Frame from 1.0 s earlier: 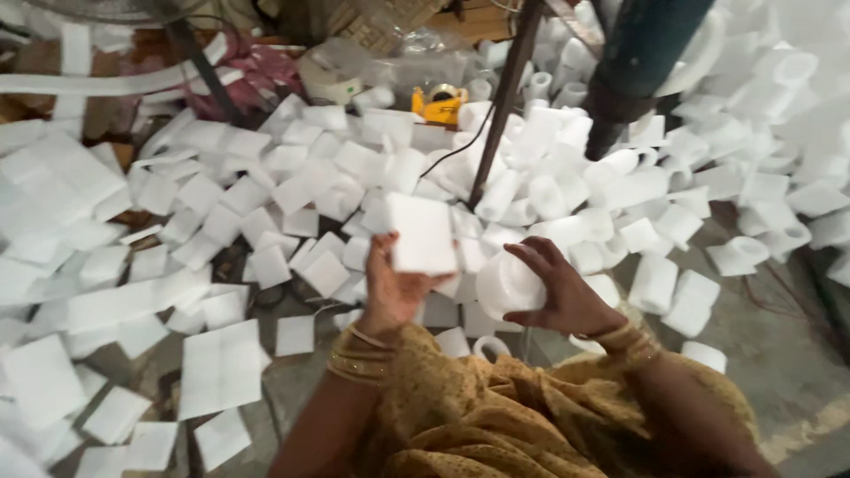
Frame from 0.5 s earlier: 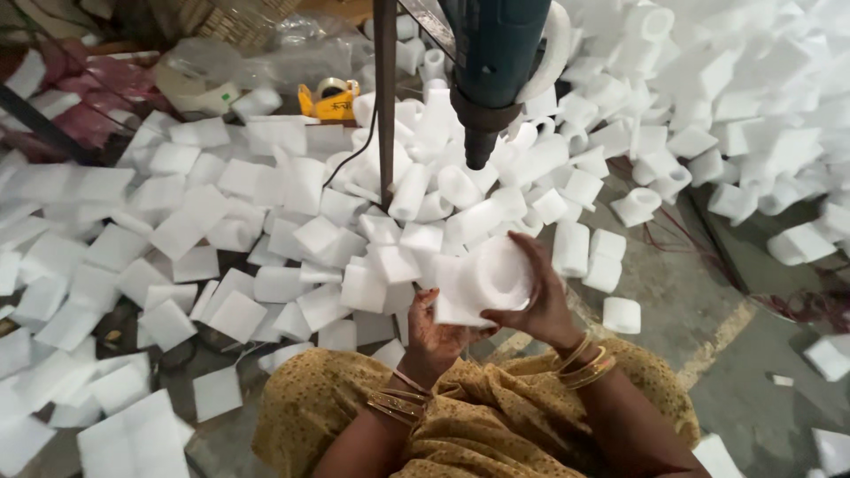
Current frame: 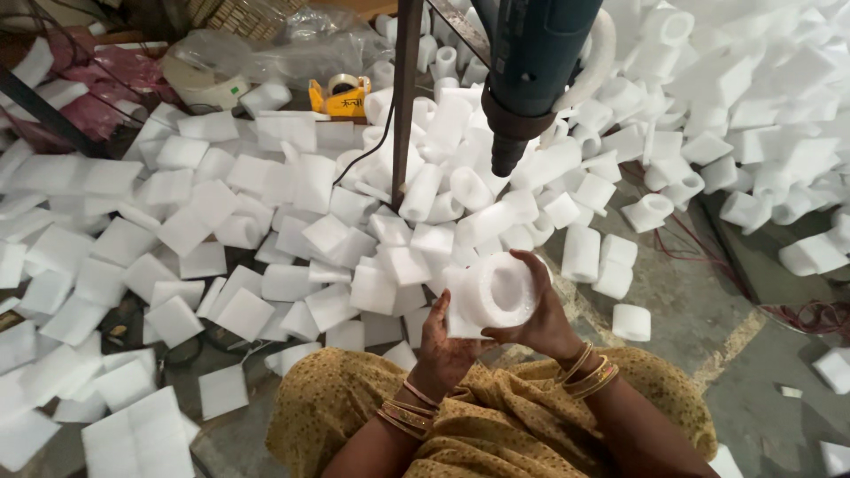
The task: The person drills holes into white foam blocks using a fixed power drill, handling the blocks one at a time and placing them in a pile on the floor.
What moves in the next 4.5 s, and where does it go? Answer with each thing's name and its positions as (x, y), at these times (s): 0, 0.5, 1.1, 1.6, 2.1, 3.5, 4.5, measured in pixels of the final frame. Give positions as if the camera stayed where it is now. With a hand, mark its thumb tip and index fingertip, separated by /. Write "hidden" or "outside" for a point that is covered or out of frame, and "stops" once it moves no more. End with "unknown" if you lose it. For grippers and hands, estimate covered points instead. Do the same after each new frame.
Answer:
white foam square: (470, 303) (472, 300) (481, 284) (485, 239) (484, 215) (452, 299) (442, 305)
white foam tube: (502, 289) (506, 274) (499, 255) (496, 213) (504, 187) (487, 291) (475, 296)
left hand: (444, 291)/(476, 279) (434, 285)/(481, 276) (426, 262)/(486, 262) (423, 217)/(486, 216) (424, 194)/(489, 190) (442, 274)/(456, 245) (431, 281)/(450, 254)
right hand: (486, 337)/(515, 250) (489, 309)/(519, 244) (486, 294)/(509, 224) (488, 241)/(505, 181) (495, 212)/(517, 152) (491, 324)/(504, 246) (479, 321)/(492, 253)

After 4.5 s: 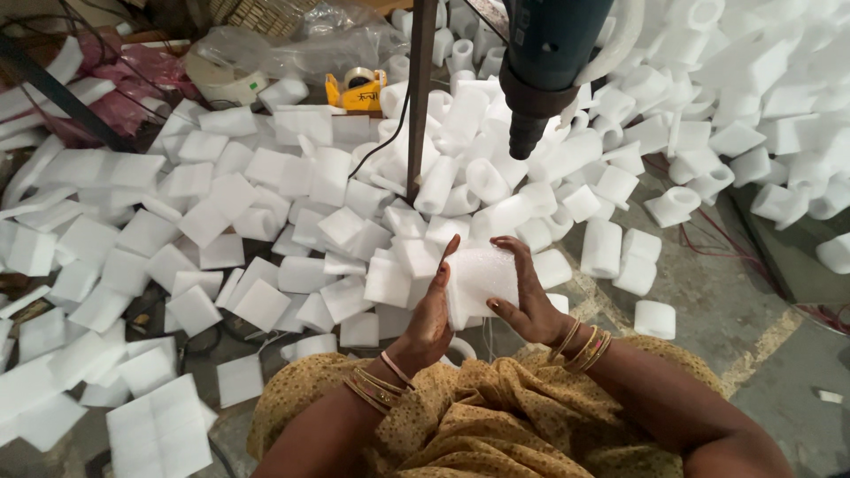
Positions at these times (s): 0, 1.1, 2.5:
left hand: (442, 262)/(461, 237) (462, 268)/(456, 223) (455, 249)/(468, 237)
right hand: (490, 303)/(503, 236) (513, 251)/(483, 255) (512, 251)/(492, 228)

